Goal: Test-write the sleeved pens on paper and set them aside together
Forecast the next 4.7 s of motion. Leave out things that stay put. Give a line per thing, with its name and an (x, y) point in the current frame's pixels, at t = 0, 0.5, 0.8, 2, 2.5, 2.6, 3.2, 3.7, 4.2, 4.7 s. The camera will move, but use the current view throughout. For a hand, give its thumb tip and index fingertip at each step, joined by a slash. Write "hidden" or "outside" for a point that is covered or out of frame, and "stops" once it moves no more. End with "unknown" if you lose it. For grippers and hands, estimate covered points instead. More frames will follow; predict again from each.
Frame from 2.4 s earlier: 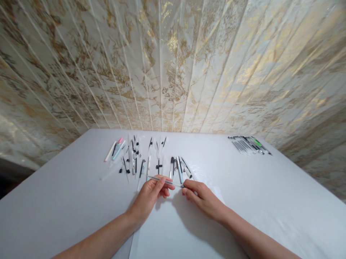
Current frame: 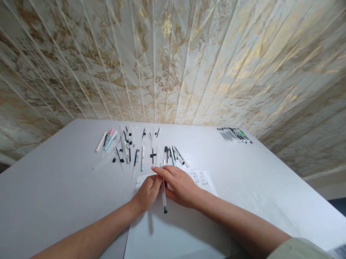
clear pen with black end: (164, 190) (215, 172) (216, 183) (218, 186) (218, 186) (218, 186) (218, 184) (219, 184) (230, 180) (179, 144)
left hand: (166, 172)/(168, 189) (170, 178)/(174, 190) (170, 180)/(173, 191) stops
right hand: (162, 186)/(153, 169) (200, 169)/(197, 175) (200, 180)/(203, 184) (204, 182)/(207, 188) (205, 182)/(208, 187) (205, 182)/(208, 188) (205, 182)/(209, 187) (206, 181)/(210, 187) (212, 171)/(209, 172) (173, 141)/(171, 142)

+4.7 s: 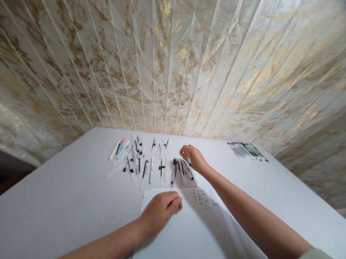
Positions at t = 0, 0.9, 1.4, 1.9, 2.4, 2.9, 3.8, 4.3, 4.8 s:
clear pen with black end: (189, 158) (172, 149) (199, 183) (209, 179) (217, 164) (214, 168) (213, 168) (213, 169) (207, 166)
left hand: (180, 198)/(182, 212) (179, 195)/(180, 206) (178, 175)/(179, 180) (188, 168)/(188, 169) (186, 163)/(184, 167) (188, 164)/(186, 168) (188, 164)/(187, 168) (188, 165)/(186, 170) (185, 163)/(184, 168)
right hand: (182, 154)/(181, 155) (169, 148)/(169, 148) (179, 175)/(180, 179) (191, 167)/(191, 172) (205, 155)/(192, 157) (197, 162)/(197, 166) (196, 162)/(196, 167) (195, 164)/(195, 168) (193, 161)/(194, 166)

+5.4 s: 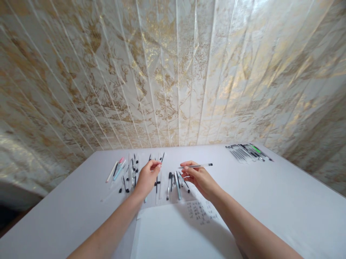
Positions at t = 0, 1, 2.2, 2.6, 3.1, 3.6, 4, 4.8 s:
clear pen with black end: (196, 166) (201, 161) (195, 169) (195, 170) (196, 173) (191, 162) (194, 150) hidden
clear pen cap: hidden hidden (173, 169) (175, 171) (177, 173) (177, 170) (195, 165) hidden
right hand: (185, 167)/(183, 166) (191, 159)/(187, 162) (188, 163)/(190, 169) (188, 163)/(190, 170) (187, 164)/(191, 174) (182, 168)/(182, 167) (195, 157)/(195, 160) unknown

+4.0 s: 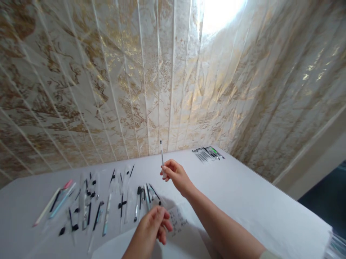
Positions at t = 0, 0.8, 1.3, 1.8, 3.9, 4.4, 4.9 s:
black ink refill: (132, 170) (132, 170) (132, 170) (132, 170) (132, 170) (132, 170) (142, 175)
left hand: (165, 205)/(168, 219) (176, 219)/(175, 235) (175, 222)/(176, 236) (174, 230)/(175, 238) unknown

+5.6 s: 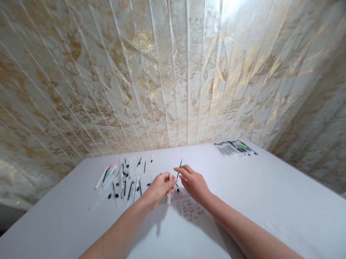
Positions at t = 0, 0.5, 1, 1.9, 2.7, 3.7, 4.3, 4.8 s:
translucent pen barrel: (170, 187) (157, 170) (157, 171) (159, 171) (164, 175) (149, 170) (136, 171) (130, 168)
black ink refill: (178, 173) (185, 165) (186, 167) (168, 168) (162, 175) (148, 169) (135, 171) (129, 167)
left hand: (179, 178)/(175, 183) (155, 164)/(161, 165) (156, 166)/(160, 167) (158, 168)/(162, 168) (163, 172)/(167, 172) (148, 161)/(152, 161) (134, 166)/(141, 168) (130, 164)/(135, 165)
right hand: (182, 176)/(173, 169) (190, 159)/(182, 163) (187, 161)/(186, 169) (182, 165)/(184, 163) (180, 173)/(180, 177) (180, 178)/(175, 179) (162, 164)/(158, 163) (149, 168)/(150, 163)

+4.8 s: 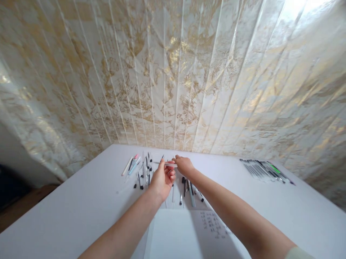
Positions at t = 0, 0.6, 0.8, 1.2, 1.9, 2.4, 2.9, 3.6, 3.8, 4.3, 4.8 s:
translucent pen barrel: (166, 164) (175, 168) (179, 171) (183, 175) (186, 177) stops
black ink refill: (164, 163) (173, 168) (178, 170) (181, 175) (184, 177) stops
small black end cap: (184, 164) (195, 167) (203, 177) (208, 180) (208, 181) (207, 181) (207, 180) (207, 181) stops
left hand: (165, 160)/(172, 162) (175, 165)/(180, 167) (181, 168)/(186, 170) (183, 172)/(189, 174) (186, 173)/(192, 175) (187, 175)/(193, 175) (191, 172)/(194, 175) (193, 174)/(195, 176) stops
right hand: (174, 167)/(175, 162) (194, 167)/(191, 165) (205, 178)/(202, 176) (208, 181)/(207, 178) (208, 183)/(206, 182) (208, 184)/(209, 185) (210, 183)/(208, 182) (208, 180)/(210, 190) (207, 182)/(207, 187) (207, 182)/(210, 194) (207, 183)/(208, 191)

